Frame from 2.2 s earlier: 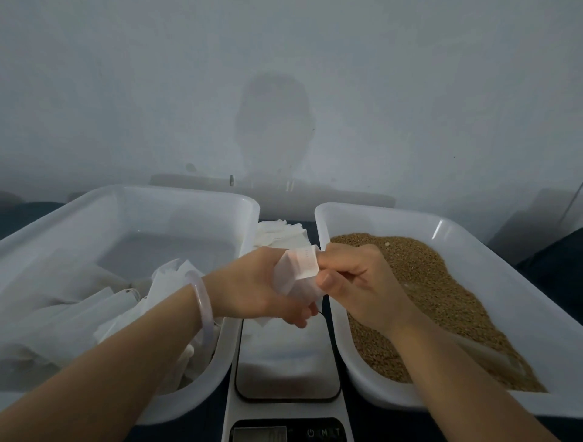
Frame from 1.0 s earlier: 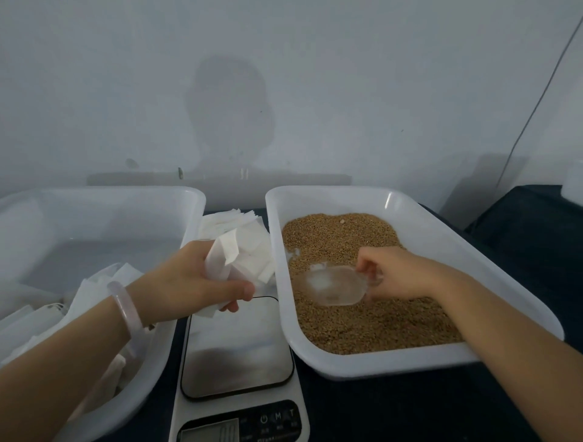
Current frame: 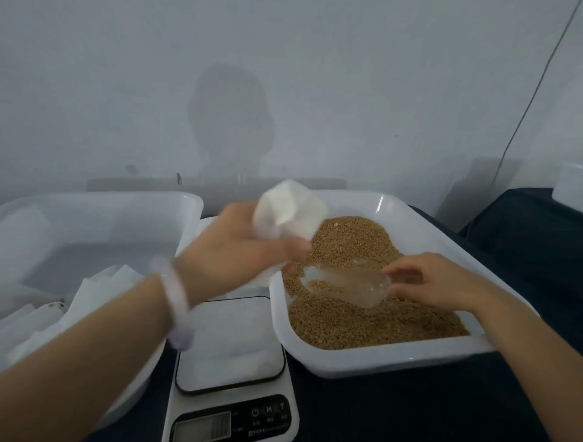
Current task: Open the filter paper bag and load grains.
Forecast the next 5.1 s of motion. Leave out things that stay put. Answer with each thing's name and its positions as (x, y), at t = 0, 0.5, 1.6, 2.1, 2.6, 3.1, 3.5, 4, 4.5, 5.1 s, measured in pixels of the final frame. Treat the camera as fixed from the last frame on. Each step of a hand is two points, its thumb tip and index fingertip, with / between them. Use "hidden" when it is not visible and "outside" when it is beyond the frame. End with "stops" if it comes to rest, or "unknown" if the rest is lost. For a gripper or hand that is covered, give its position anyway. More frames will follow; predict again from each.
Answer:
white filter paper bag: (287, 217) (311, 256) (326, 273) (327, 275) (315, 272) (312, 269) (314, 269) (323, 276) (321, 275) (316, 273)
clear plastic scoop: (360, 286) (392, 238) (380, 236) (369, 232) (382, 241) (362, 306) (382, 242) (371, 225) (367, 221) (355, 305)
left hand: (310, 249)/(297, 248) (326, 266)/(316, 257) (358, 284)/(333, 257) (355, 278)/(315, 265) (334, 249)/(314, 260) (347, 277)/(310, 254) (336, 278)/(309, 257) (339, 284)/(312, 262) (337, 282)/(310, 259) (329, 280)/(308, 257)
right hand: (383, 293)/(373, 279) (429, 248)/(414, 228) (409, 215)/(385, 199) (398, 206)/(373, 190) (414, 247)/(399, 226) (387, 308)/(370, 293) (422, 242)/(401, 220) (408, 200)/(380, 181) (410, 198)/(385, 179) (379, 306)/(368, 291)

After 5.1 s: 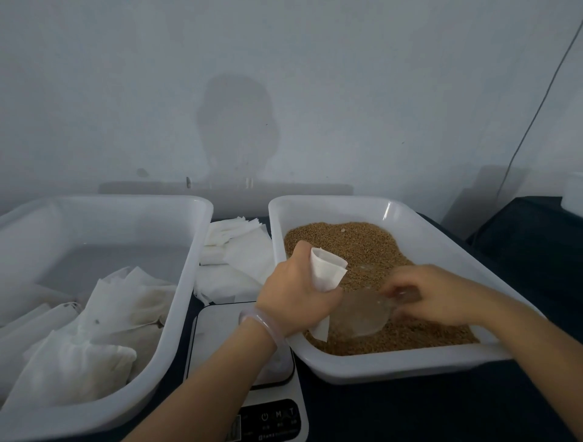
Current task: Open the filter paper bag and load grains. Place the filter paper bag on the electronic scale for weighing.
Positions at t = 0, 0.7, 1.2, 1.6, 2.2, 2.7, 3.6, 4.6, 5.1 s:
white filter paper bag: (326, 278) (330, 283) (329, 283) (329, 283) (324, 278) (334, 264) (243, 261) (236, 313) (234, 310)
clear plastic scoop: (364, 311) (380, 235) (382, 234) (383, 237) (371, 305) (304, 298) stops
left hand: (339, 285)/(318, 262) (345, 288)/(325, 263) (344, 287)/(324, 264) (346, 285)/(324, 263) (343, 259)/(331, 263) (338, 211)/(351, 204) (248, 274)/(248, 269) (252, 316)/(242, 301) (223, 262)/(221, 261)
right hand: (389, 312)/(377, 297) (421, 220)/(401, 201) (419, 220)/(402, 202) (420, 231)/(400, 209) (393, 314)/(388, 302) (351, 262)/(328, 239) (241, 276)/(263, 276) (241, 310)/(242, 287) (246, 264)/(234, 265)

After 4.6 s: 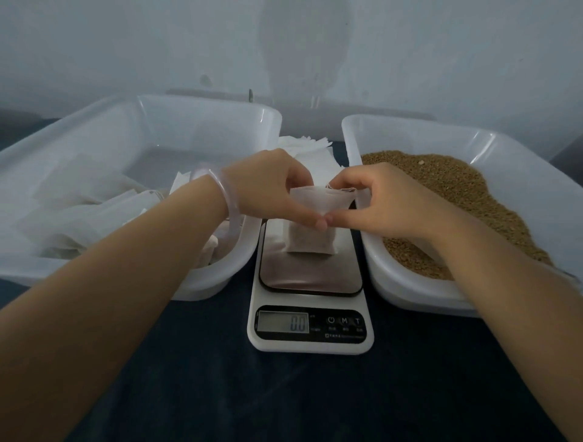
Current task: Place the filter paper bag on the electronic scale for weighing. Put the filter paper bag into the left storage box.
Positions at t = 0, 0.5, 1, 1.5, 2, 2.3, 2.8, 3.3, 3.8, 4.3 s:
white filter paper bag: (312, 221) (308, 218) (305, 221) (308, 223) (283, 146) (193, 137) (139, 161) (90, 182) stops
white filter paper bag: hidden hidden hidden hidden (323, 175) (323, 175) (323, 175) (323, 175) (302, 184) (296, 185)
left hand: (331, 225)/(318, 211) (300, 169)/(301, 165) (302, 174)/(305, 172) (306, 191)/(314, 179) (278, 127)/(262, 141) (178, 127)/(168, 136) (98, 163)/(95, 156) (298, 173)/(307, 177) (284, 168)/(304, 177) (284, 168)/(300, 179)
right hand: (318, 219)/(318, 197) (326, 173)/(313, 172) (306, 210)/(302, 199) (311, 207)/(302, 203) (307, 142)/(314, 143) (307, 147)/(308, 148) (308, 152)/(307, 152) (332, 148)/(330, 142) (317, 186)/(307, 186) (305, 173)/(301, 174)

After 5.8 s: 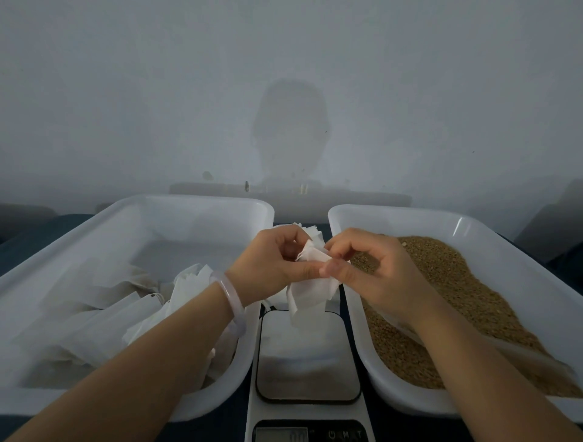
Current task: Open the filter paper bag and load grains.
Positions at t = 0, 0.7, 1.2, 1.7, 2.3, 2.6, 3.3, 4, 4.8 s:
clear plastic scoop: (408, 330) (408, 330) (408, 330) (408, 330) (408, 330) (408, 330) (434, 315) (428, 265) (430, 314)
white filter paper bag: (311, 281) (328, 285) (336, 273) (328, 268) (337, 276) (337, 284) (358, 264) (341, 274) (340, 278)
left hand: (330, 271)/(314, 259) (329, 295)/(309, 283) (352, 319)/(343, 242) (333, 308)/(329, 223) (351, 311)/(341, 224) (354, 309)/(338, 251) (376, 284)/(351, 263) (361, 287)/(348, 268) (360, 286)/(345, 267)
right hand: (319, 264)/(326, 271) (334, 291)/(320, 284) (319, 277)/(326, 287) (329, 274)/(332, 277) (327, 284)/(325, 279) (322, 295)/(322, 291) (461, 336)/(462, 323) (437, 284)/(434, 277) (463, 334)/(448, 305)

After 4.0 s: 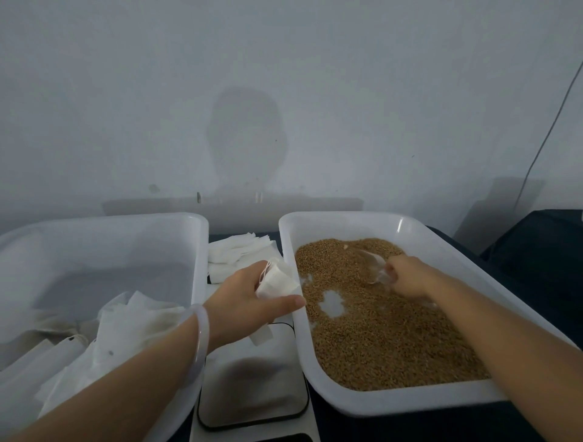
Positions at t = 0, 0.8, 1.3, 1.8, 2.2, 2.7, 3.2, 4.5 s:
clear plastic scoop: (372, 267) (372, 314) (391, 304) (426, 315) (427, 313) (447, 275) (431, 262) (416, 250)
white filter paper bag: (276, 287) (275, 289) (303, 264) (353, 275) (352, 271) (359, 275) (365, 290) (367, 289)
left hand: (303, 297)/(292, 278) (302, 296)/(290, 277) (336, 285)/(314, 256) (379, 291)/(347, 262) (379, 285)/(345, 265) (383, 293)/(356, 268) (392, 315)/(358, 289) (390, 308)/(352, 286)
right hand: (383, 284)/(381, 277) (405, 330)/(391, 304) (433, 310)/(416, 286) (463, 310)/(446, 289) (463, 306)/(446, 285) (492, 291)/(476, 260) (480, 262)/(457, 234) (459, 234)/(444, 215)

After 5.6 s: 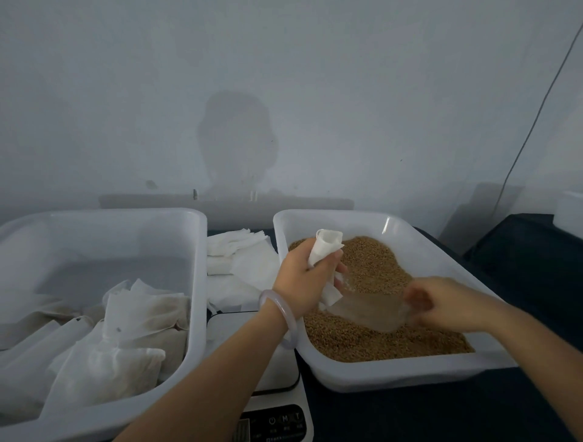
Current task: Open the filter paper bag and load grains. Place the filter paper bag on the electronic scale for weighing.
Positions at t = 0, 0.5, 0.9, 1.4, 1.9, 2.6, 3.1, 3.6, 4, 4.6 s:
clear plastic scoop: (375, 311) (359, 323) stops
white filter paper bag: (326, 260) (274, 243) (258, 271) (264, 284) (255, 308) (250, 307) (252, 320) stops
left hand: (339, 246)/(342, 252) (284, 203)/(314, 197) (268, 243)/(293, 225) (262, 297)/(254, 282) (241, 309)/(259, 287) (245, 305)/(231, 302) (252, 313)/(242, 309) (254, 321)/(250, 304) (253, 320)/(251, 304) (249, 315)/(251, 303)
right hand: (405, 326)/(398, 306) (299, 269)/(284, 254) (269, 279)/(254, 264) (259, 290)/(270, 274) (259, 314)/(263, 303) (251, 311)/(263, 299) (255, 317)/(261, 303) (253, 323)/(254, 298) stops

